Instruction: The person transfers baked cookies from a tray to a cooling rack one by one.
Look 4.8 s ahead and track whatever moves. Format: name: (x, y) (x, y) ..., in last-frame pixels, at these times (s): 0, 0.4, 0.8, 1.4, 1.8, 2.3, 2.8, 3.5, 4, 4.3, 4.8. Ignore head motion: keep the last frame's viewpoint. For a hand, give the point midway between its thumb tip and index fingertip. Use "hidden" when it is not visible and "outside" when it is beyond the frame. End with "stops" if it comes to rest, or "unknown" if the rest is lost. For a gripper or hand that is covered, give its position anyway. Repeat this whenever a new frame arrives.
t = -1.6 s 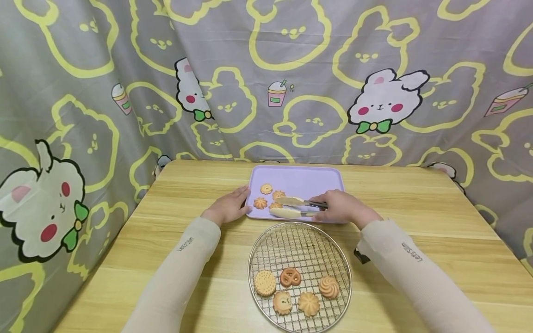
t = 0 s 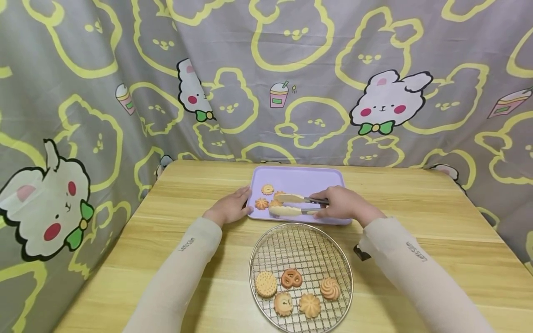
metal tongs with cream tips: (301, 205) (304, 210) (307, 219) (308, 237) (307, 243) (305, 245) (304, 242) (303, 234) (302, 227) (300, 220) (301, 208)
flower-shaped cookie: (276, 204) (275, 209) (274, 218) (271, 243) (271, 251) (271, 256) stops
right hand: (312, 208) (316, 212) (319, 223) (318, 239) (316, 245) (314, 249) (314, 244) (311, 234) (309, 226) (308, 220) (307, 208)

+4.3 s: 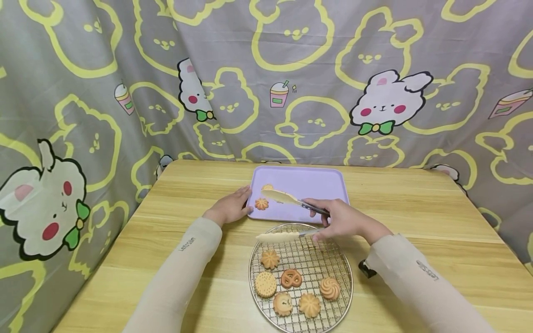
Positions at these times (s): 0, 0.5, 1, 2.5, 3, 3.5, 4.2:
metal tongs with cream tips: (300, 219) (300, 208) (303, 201) (304, 202) (304, 202) (305, 202) (312, 199)
right hand: (308, 220) (307, 208) (310, 202) (313, 204) (313, 203) (313, 204) (321, 201)

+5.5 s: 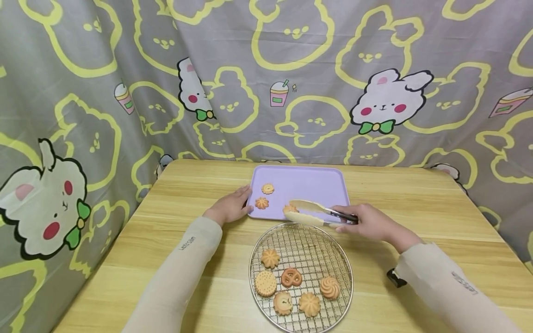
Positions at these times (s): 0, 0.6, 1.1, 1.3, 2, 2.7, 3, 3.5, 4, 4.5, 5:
metal tongs with cream tips: (326, 216) (335, 231) (341, 240) (343, 243) (346, 250) (346, 251) (344, 247) (341, 238) (338, 224) (333, 214) (325, 206)
flower-shaped cookie: (290, 211) (295, 229) (301, 242) (305, 249) (309, 260) (310, 264) stops
right hand: (335, 220) (343, 234) (351, 243) (354, 247) (357, 254) (358, 254) (357, 249) (352, 239) (349, 227) (344, 217) (334, 208)

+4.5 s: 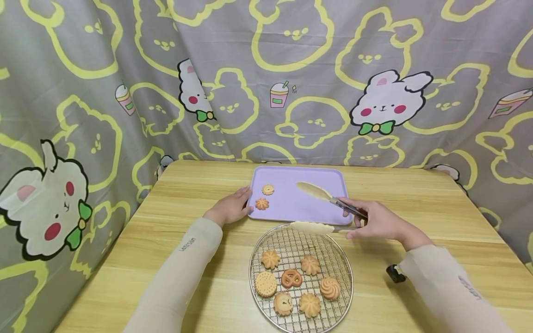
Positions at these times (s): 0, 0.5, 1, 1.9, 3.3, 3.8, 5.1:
metal tongs with cream tips: (333, 215) (325, 206) (316, 204) (300, 205) (288, 206) (287, 206) (309, 202)
darker flower-shaped cookie: (261, 204) (261, 204) (261, 204) (261, 204) (261, 204) (261, 203) (279, 194)
right hand: (343, 218) (334, 209) (323, 205) (309, 206) (295, 207) (295, 208) (318, 204)

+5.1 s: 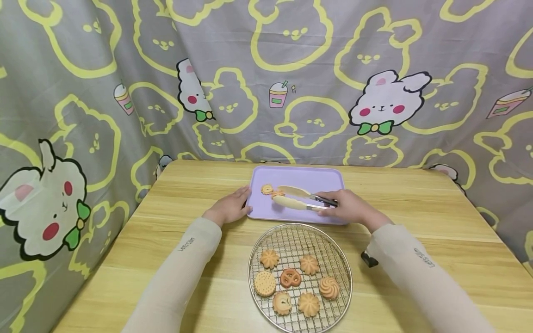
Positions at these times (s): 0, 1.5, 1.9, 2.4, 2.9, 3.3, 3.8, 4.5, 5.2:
metal tongs with cream tips: (308, 202) (323, 231) (325, 236) (326, 241) (326, 241) (323, 239) (316, 232) (304, 219) (297, 208)
darker flower-shaped cookie: (278, 194) (285, 233) (287, 243) (288, 250) stops
right hand: (317, 204) (334, 234) (334, 239) (336, 243) (336, 244) (331, 240) (325, 233) (313, 219) (307, 208)

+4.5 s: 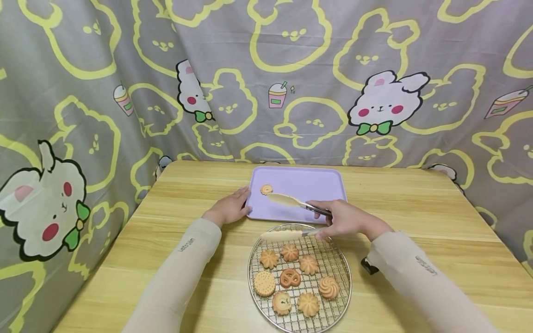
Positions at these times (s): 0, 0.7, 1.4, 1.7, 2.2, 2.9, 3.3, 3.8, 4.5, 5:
metal tongs with cream tips: (303, 219) (297, 208) (293, 197) (291, 197) (289, 196) (286, 196) (286, 196) (290, 191) (300, 191) (310, 197)
round lion-face cookie: (266, 190) (266, 190) (266, 190) (266, 190) (266, 190) (266, 190) (267, 189) (269, 186) (276, 182) (279, 187)
right hand: (313, 219) (306, 208) (301, 198) (299, 197) (296, 198) (293, 196) (293, 196) (297, 194) (309, 193) (318, 200)

